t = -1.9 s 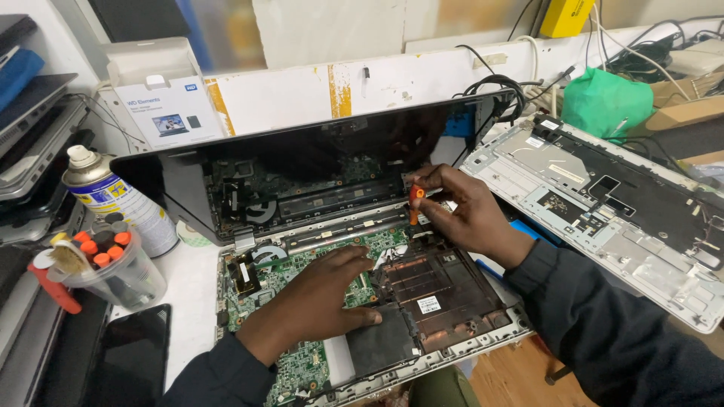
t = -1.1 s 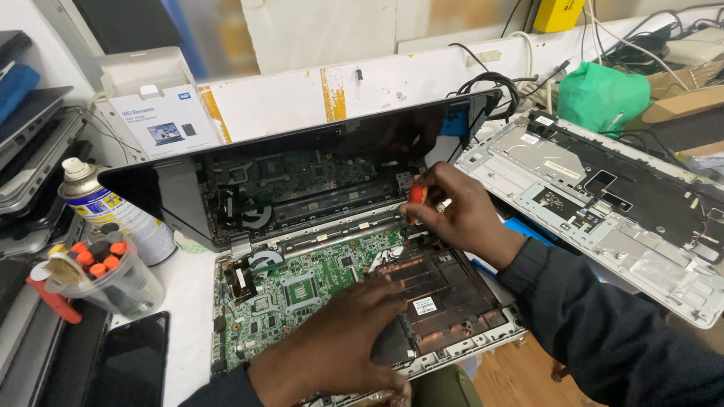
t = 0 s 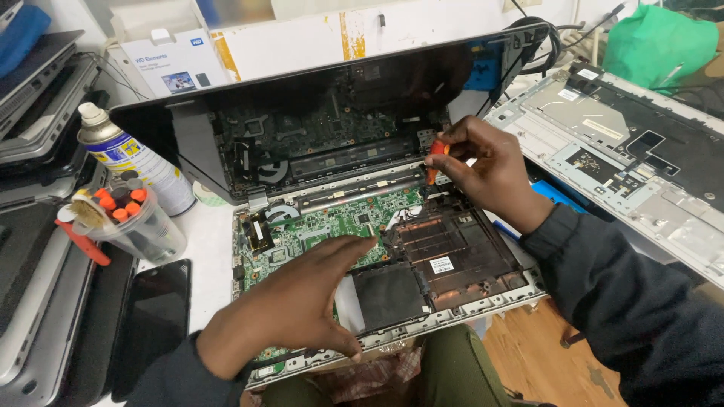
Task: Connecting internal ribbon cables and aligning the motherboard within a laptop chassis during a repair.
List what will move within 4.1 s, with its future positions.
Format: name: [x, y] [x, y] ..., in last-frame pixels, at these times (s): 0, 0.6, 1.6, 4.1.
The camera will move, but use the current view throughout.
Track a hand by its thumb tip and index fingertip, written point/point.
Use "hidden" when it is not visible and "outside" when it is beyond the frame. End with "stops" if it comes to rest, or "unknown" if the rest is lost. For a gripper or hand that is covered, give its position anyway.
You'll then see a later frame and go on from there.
orange and red screwdriver: [434, 162] [429, 162] [431, 163] [477, 179]
left hand: [359, 358]/[374, 238] [377, 367]/[397, 233] [315, 293]/[344, 256] [223, 287]/[221, 260]
right hand: [428, 164]/[448, 151] [427, 163]/[438, 152] [441, 167]/[452, 147] [489, 195]/[476, 198]

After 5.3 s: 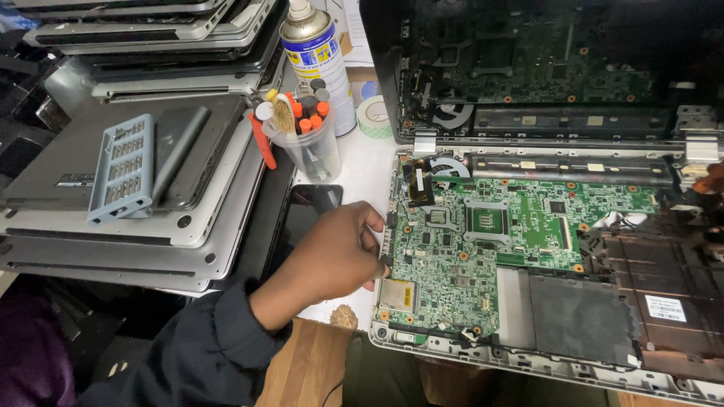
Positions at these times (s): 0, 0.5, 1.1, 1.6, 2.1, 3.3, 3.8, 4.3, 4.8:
orange and red screwdriver: hidden [712, 177] outside outside outside outside outside outside outside
open laptop with exposed motherboard: [554, 174] [556, 176] [531, 177] [547, 173] stops
left hand: [382, 267]/[381, 234] [395, 268]/[384, 239] [382, 259]/[373, 243] [461, 327]/[470, 259] [444, 322]/[449, 264] [417, 359]/[408, 316] [414, 346]/[407, 307] [417, 351]/[414, 303] [355, 307]/[395, 284]

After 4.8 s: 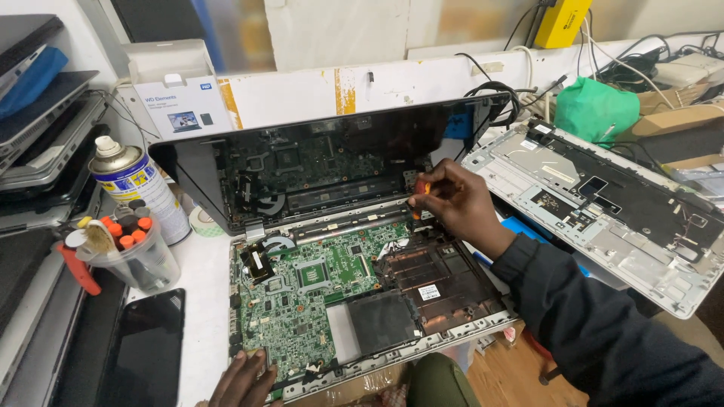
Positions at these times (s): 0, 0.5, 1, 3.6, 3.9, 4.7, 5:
orange and red screwdriver: [419, 200] [414, 201] [419, 202] [571, 226] [562, 227] [578, 230] [526, 222]
left hand: [216, 398]/[254, 360] outside/[279, 368] [244, 404]/[260, 362] unknown
right hand: [412, 203]/[428, 192] [408, 211]/[421, 188] [407, 205]/[427, 195] [568, 235]/[589, 211] [559, 235]/[575, 210] [575, 236]/[598, 214] [530, 228]/[556, 202]

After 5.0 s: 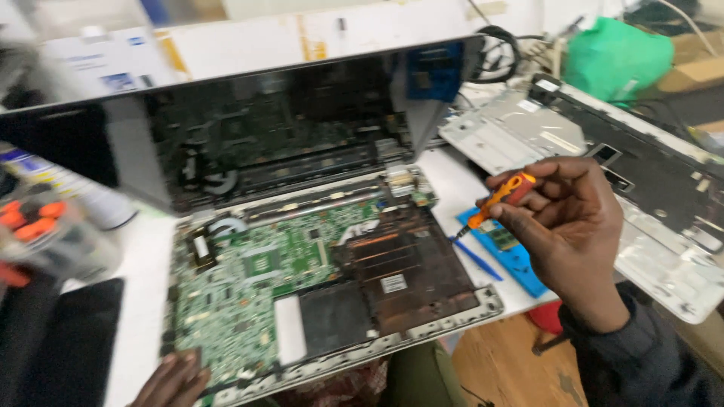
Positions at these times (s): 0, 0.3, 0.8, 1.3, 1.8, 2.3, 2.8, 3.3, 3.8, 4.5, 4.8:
orange and red screwdriver: [496, 203] [359, 180] [299, 181] [299, 181] [299, 182] [304, 181] [286, 187] [302, 184] [308, 200] [301, 188] [287, 191]
left hand: [195, 402]/[207, 371] [222, 406]/[217, 368] [230, 404]/[219, 368] [234, 404]/[224, 361] [234, 401]/[224, 357] [239, 403]/[226, 361] [229, 401]/[218, 363] [74, 169]/[27, 149] [68, 131]/[92, 117] [101, 105]/[121, 132] [114, 124]/[141, 163]
right hand: [499, 212]/[535, 177] [360, 186]/[374, 151] [299, 189]/[304, 158] [301, 190]/[305, 158] [300, 191]/[305, 160] [303, 190]/[308, 158] [284, 193]/[295, 177] [304, 182]/[304, 161] [302, 204]/[310, 182] [301, 194]/[301, 168] [289, 186]/[284, 167]

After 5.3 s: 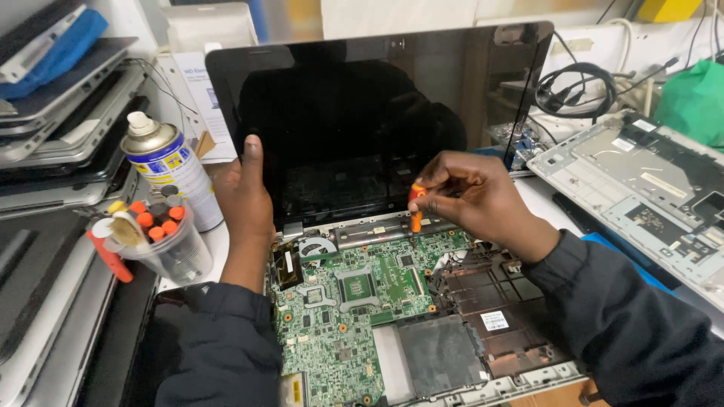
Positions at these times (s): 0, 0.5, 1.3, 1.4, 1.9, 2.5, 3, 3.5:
left hand: [250, 142]/[261, 172] [250, 139]/[268, 164] [255, 140]/[243, 189] stops
right hand: [410, 207]/[421, 193] [423, 207]/[425, 200] [425, 204]/[433, 194] [425, 208]/[437, 202] [422, 205]/[434, 197] [423, 203]/[431, 196] [417, 209]/[441, 202] [415, 210]/[416, 196]

